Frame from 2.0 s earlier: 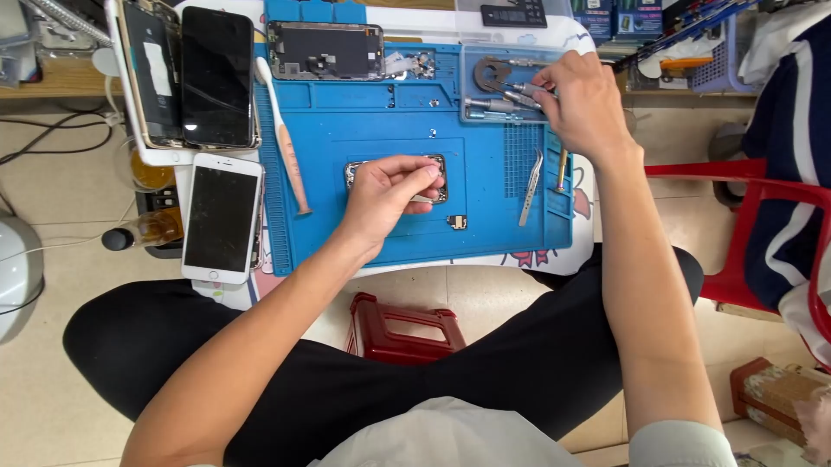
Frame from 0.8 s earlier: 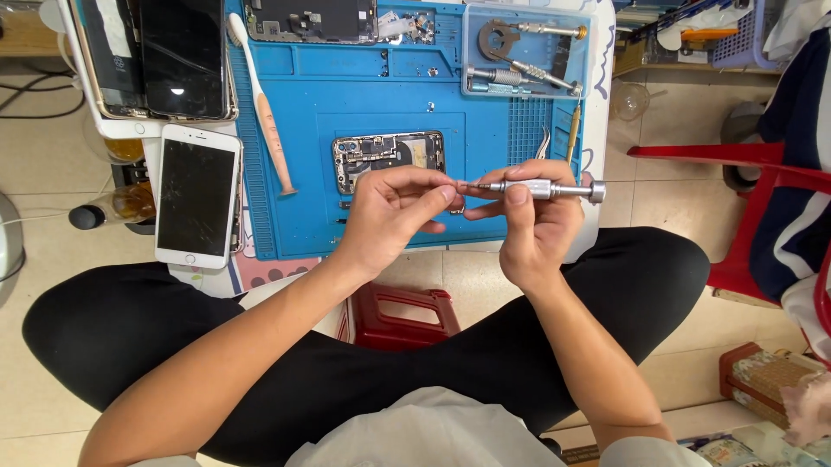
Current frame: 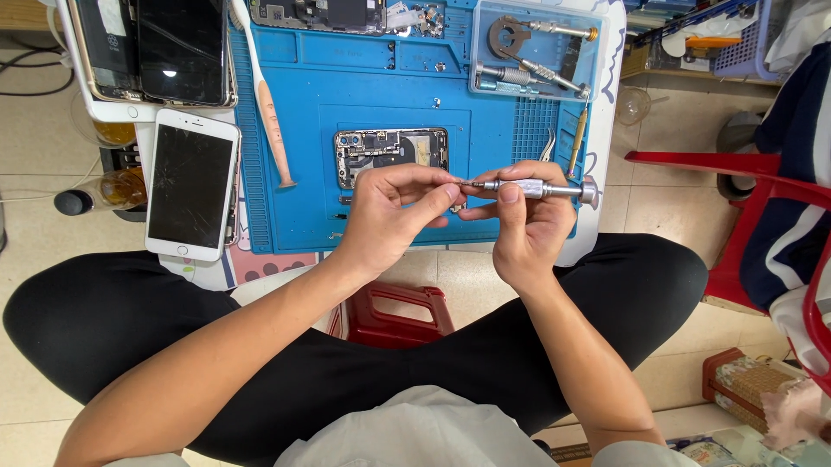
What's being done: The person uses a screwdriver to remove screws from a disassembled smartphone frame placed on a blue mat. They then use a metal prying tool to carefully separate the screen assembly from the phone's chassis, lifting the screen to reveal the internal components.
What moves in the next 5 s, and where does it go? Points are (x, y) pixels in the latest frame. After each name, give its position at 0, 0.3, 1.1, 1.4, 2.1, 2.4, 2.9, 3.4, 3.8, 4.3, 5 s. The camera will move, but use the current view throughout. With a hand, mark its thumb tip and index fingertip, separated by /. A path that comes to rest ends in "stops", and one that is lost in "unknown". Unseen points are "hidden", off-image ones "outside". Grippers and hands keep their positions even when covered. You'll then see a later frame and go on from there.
silver precision screwdriver: (532, 189) (532, 188) (539, 190) (541, 192) (541, 190) (539, 188) (537, 188) (551, 203) (547, 203) (546, 199) (545, 186)
left hand: (461, 191)/(461, 180) (461, 193)/(461, 180) (459, 189)/(465, 188) (461, 193)/(466, 190) (462, 191)/(468, 187) (458, 187)/(469, 184) (462, 188)/(468, 180) (470, 198)/(474, 191) (470, 199)/(473, 192) (472, 204)/(471, 194) (472, 204)/(468, 157)
right hand: (509, 183)/(506, 177) (513, 183)/(508, 176) (517, 184)/(511, 177) (523, 188)/(516, 178) (517, 186)/(511, 178) (518, 185)/(511, 177) (517, 183)/(510, 176) (526, 197)/(521, 189) (521, 199)/(517, 191) (522, 198)/(516, 189) (526, 184)/(518, 173)

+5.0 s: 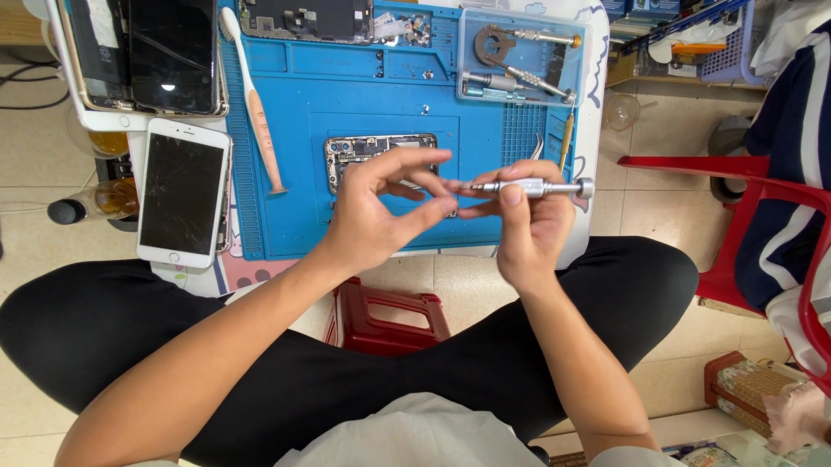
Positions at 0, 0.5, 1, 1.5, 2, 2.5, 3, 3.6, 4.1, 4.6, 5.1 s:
silver precision screwdriver: (530, 188) (486, 127) (466, 130) (463, 131) (451, 128) (443, 127) (439, 129) (439, 131) (440, 131) (509, 106) (544, 71)
left hand: (458, 206)/(453, 161) (420, 194)/(420, 155) (420, 188)/(421, 150) (418, 188)/(419, 150) (419, 187)/(418, 150) (425, 187)/(418, 144) stops
right hand: (510, 186)/(504, 175) (463, 122)/(462, 123) (444, 129)/(447, 127) (441, 131)/(444, 128) (430, 124)/(433, 121) (446, 115)/(443, 111) (431, 114)/(428, 108) (427, 113)/(433, 101) (431, 112)/(419, 103) (516, 91)/(504, 87) (555, 73)/(550, 59)

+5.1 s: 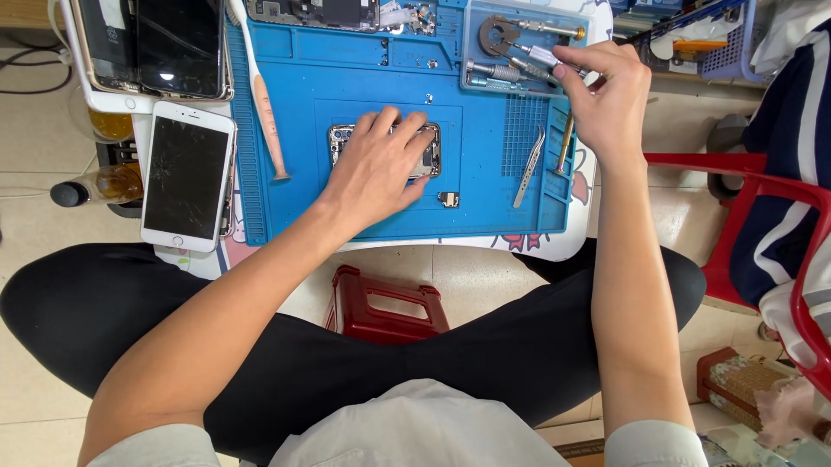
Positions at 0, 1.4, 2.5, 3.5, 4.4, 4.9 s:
silver precision screwdriver: (551, 61) (510, 227) (518, 208) (547, 150) (537, 193) (532, 199)
left hand: (429, 176)/(427, 132) (423, 181)/(433, 146) (454, 219)/(456, 202) (454, 172)/(471, 162) (458, 183)/(467, 179) (458, 189)/(464, 183)
right hand: (561, 63)/(556, 48) (497, 223)/(497, 218) (514, 204)/(506, 199) (544, 152)/(532, 138) (521, 195)/(522, 183) (512, 200)/(513, 190)

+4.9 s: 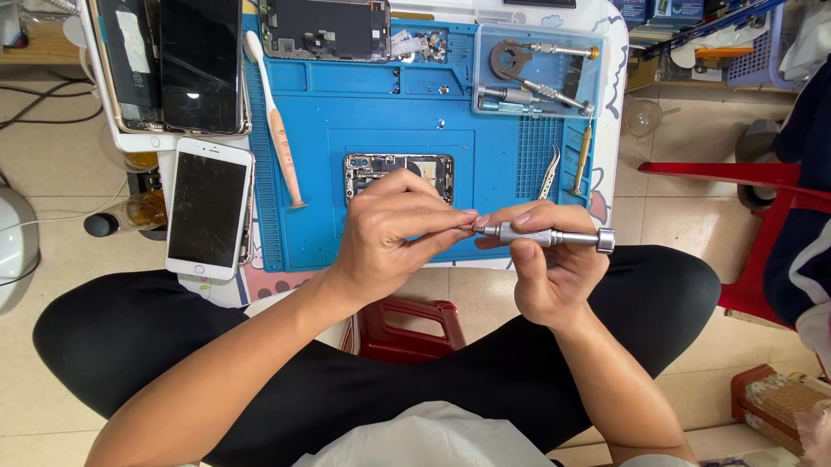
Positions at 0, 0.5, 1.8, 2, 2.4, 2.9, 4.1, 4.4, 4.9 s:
silver precision screwdriver: (541, 236) (539, 229) (526, 204) (524, 202) (525, 172) (495, 169) (490, 167) (488, 165) (479, 161)
left hand: (466, 225)/(472, 218) (464, 220)/(469, 216) (457, 209)/(462, 199) (456, 208)/(459, 191) (439, 213)/(438, 169) stops
right hand: (521, 238)/(523, 226) (521, 231)/(520, 222) (513, 206)/(510, 194) (512, 203)/(509, 191) (510, 169)/(509, 164) (475, 167)/(479, 161) (471, 166)/(474, 158) (468, 166)/(472, 156) (456, 160)/(463, 153)

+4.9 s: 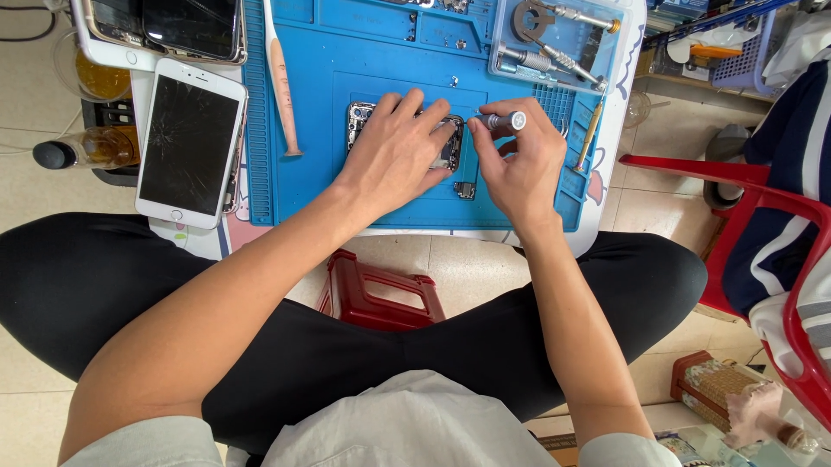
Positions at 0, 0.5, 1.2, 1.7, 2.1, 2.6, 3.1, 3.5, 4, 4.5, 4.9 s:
silver precision screwdriver: (497, 122) (487, 116) (489, 113) (486, 116) (487, 117) (592, 104) (586, 125) stops
opened gold phone chassis: (405, 136) (405, 136) (405, 136) (405, 136) (405, 136) (405, 136) (405, 136) (405, 136) (407, 136) (445, 132) (402, 109)
curved metal tweezers: (564, 132) (564, 132) (564, 132) (564, 132) (564, 132) (564, 132) (564, 132) (564, 132) (564, 132) (580, 171) (571, 163)
left hand: (443, 170)/(445, 132) (449, 172)/(447, 124) (447, 171)/(446, 121) (446, 172)/(445, 121) (446, 174)/(448, 122) (446, 174)/(453, 131) (446, 172)/(453, 129) (425, 174)/(445, 133) (417, 170)/(438, 129) (452, 153)/(455, 64) (386, 52)/(425, 54)
right hand: (473, 118)/(482, 111) (492, 101)/(491, 99) (490, 98)/(481, 84) (478, 95)/(480, 75) (479, 97)/(483, 76) (599, 101)/(597, 89) (584, 139)/(598, 123) (576, 143)/(586, 132) (623, 137)/(633, 136) (535, 175)/(546, 163) (535, 179)/(534, 175)

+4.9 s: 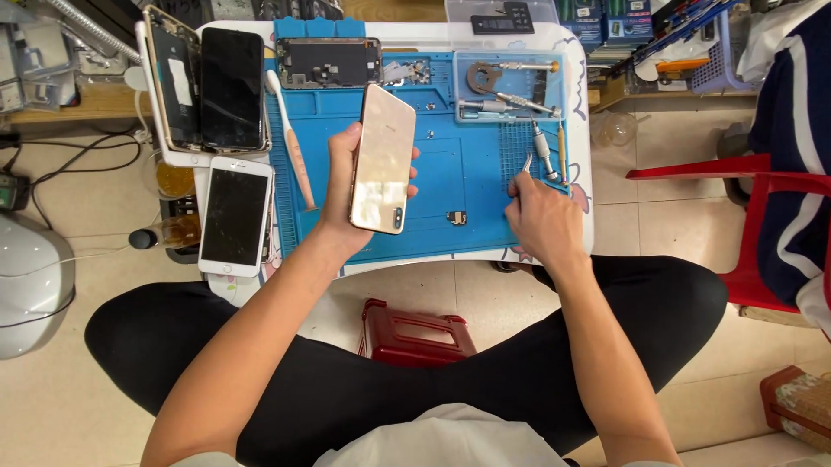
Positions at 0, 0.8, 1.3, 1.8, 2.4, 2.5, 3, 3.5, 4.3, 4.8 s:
opened gold phone chassis: (384, 161) (370, 157) (479, 206) (442, 195) (411, 186) stops
curved metal tweezers: (525, 176) (537, 240) (567, 239) (510, 194) (464, 182) (463, 182) (554, 218) (538, 228) (513, 235) (526, 227)
left hand: (360, 122)/(397, 119) (334, 126)/(360, 99) (414, 220)/(426, 200) (382, 201)/(396, 179) (362, 193)/(373, 177) (362, 191)/(372, 173) (363, 188)/(372, 161) (364, 189)/(371, 170) (365, 192)/(367, 182) (382, 188)/(383, 172)
right hand: (518, 200)/(517, 197) (511, 234)/(525, 240) (523, 209)/(552, 215) (479, 190)/(502, 197) (452, 186)/(462, 192) (454, 184)/(462, 189) (566, 195)/(534, 188) (511, 224)/(523, 215) (497, 231)/(497, 232) (499, 220)/(503, 219)

